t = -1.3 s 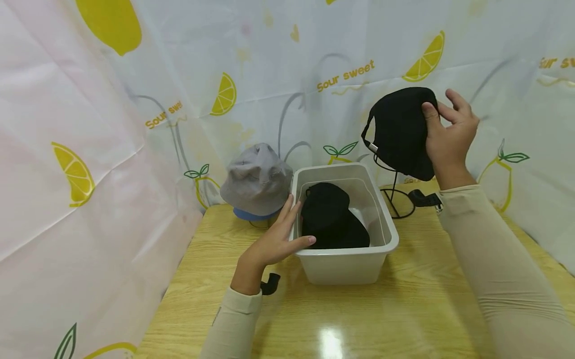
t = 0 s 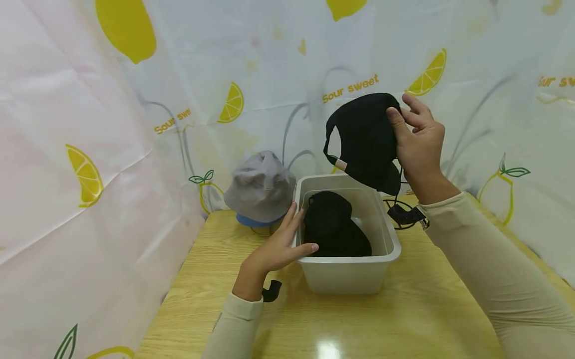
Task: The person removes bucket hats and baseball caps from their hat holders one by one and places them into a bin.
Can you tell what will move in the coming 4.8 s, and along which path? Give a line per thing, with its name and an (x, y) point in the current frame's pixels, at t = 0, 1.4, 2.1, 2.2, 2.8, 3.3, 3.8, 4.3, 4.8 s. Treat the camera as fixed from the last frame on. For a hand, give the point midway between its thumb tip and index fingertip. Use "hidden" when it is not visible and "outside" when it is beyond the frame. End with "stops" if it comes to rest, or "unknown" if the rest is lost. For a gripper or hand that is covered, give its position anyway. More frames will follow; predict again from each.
black baseball cap: (364, 140) (345, 172) (340, 191) (339, 194) (334, 202) (331, 206) (331, 210) (331, 217) (331, 218)
right hand: (386, 108) (359, 146) (353, 168) (351, 171) (339, 178) (327, 180) (318, 187) (312, 201) (313, 211)

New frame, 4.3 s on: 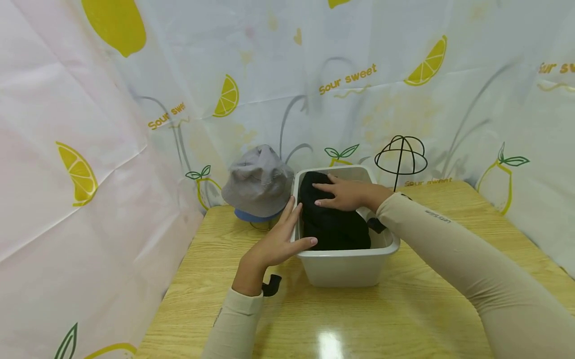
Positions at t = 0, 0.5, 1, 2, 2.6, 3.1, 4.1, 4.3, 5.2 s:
right hand: (310, 195) (311, 206) (317, 225) (318, 232) (315, 225) (315, 208) (353, 183) (359, 184) (361, 191)

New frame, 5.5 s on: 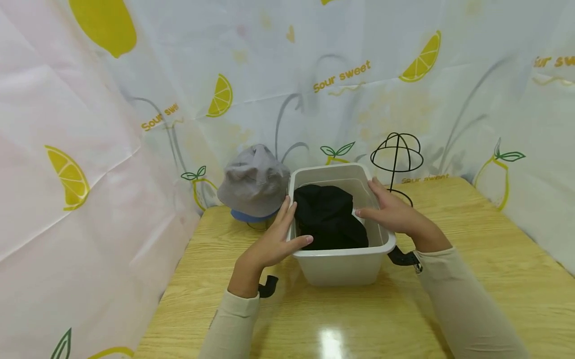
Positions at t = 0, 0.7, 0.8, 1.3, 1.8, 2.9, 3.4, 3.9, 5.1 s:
gray bucket hat: (254, 181) (254, 181) (254, 181) (254, 181) (254, 181) (254, 181) (256, 184) (258, 183) (259, 165)
left hand: (299, 218) (297, 218) (297, 218) (291, 216) (287, 203) (270, 167) (256, 165) (250, 169) (242, 136)

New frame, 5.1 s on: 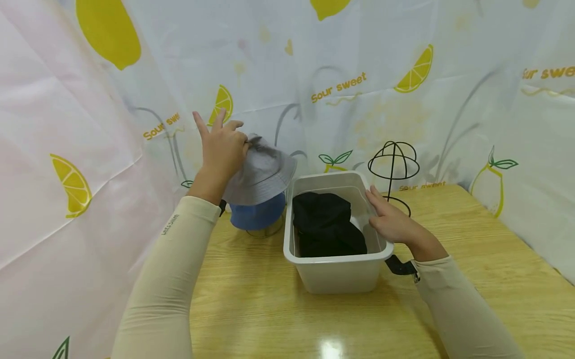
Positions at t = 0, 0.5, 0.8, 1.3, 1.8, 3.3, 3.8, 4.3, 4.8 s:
gray bucket hat: (259, 172) (263, 159) (272, 158) (298, 172) (320, 187) (333, 217) (335, 221) stops
left hand: (242, 143) (244, 127) (255, 124) (286, 136) (311, 155) (341, 185) (347, 198) (343, 202) (348, 211)

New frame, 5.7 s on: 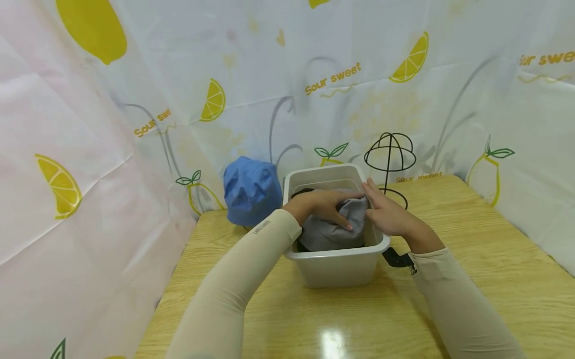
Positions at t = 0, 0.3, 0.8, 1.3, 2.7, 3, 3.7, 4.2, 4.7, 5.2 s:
left hand: (355, 211) (355, 215) (357, 209) (349, 191) (279, 161) (264, 159) (250, 163) (246, 161) (239, 161) (237, 157)

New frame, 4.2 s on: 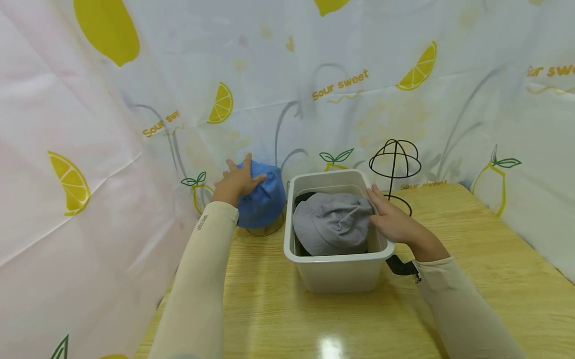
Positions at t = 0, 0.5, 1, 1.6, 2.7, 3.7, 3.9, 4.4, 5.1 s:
blue bucket hat: (261, 195) (261, 194) (261, 193) (254, 183) (257, 178) (250, 185) (249, 186) (238, 171) (245, 157)
left hand: (252, 163) (245, 163) (244, 159) (234, 145) (243, 141) (224, 149) (219, 152) (209, 132) (214, 109)

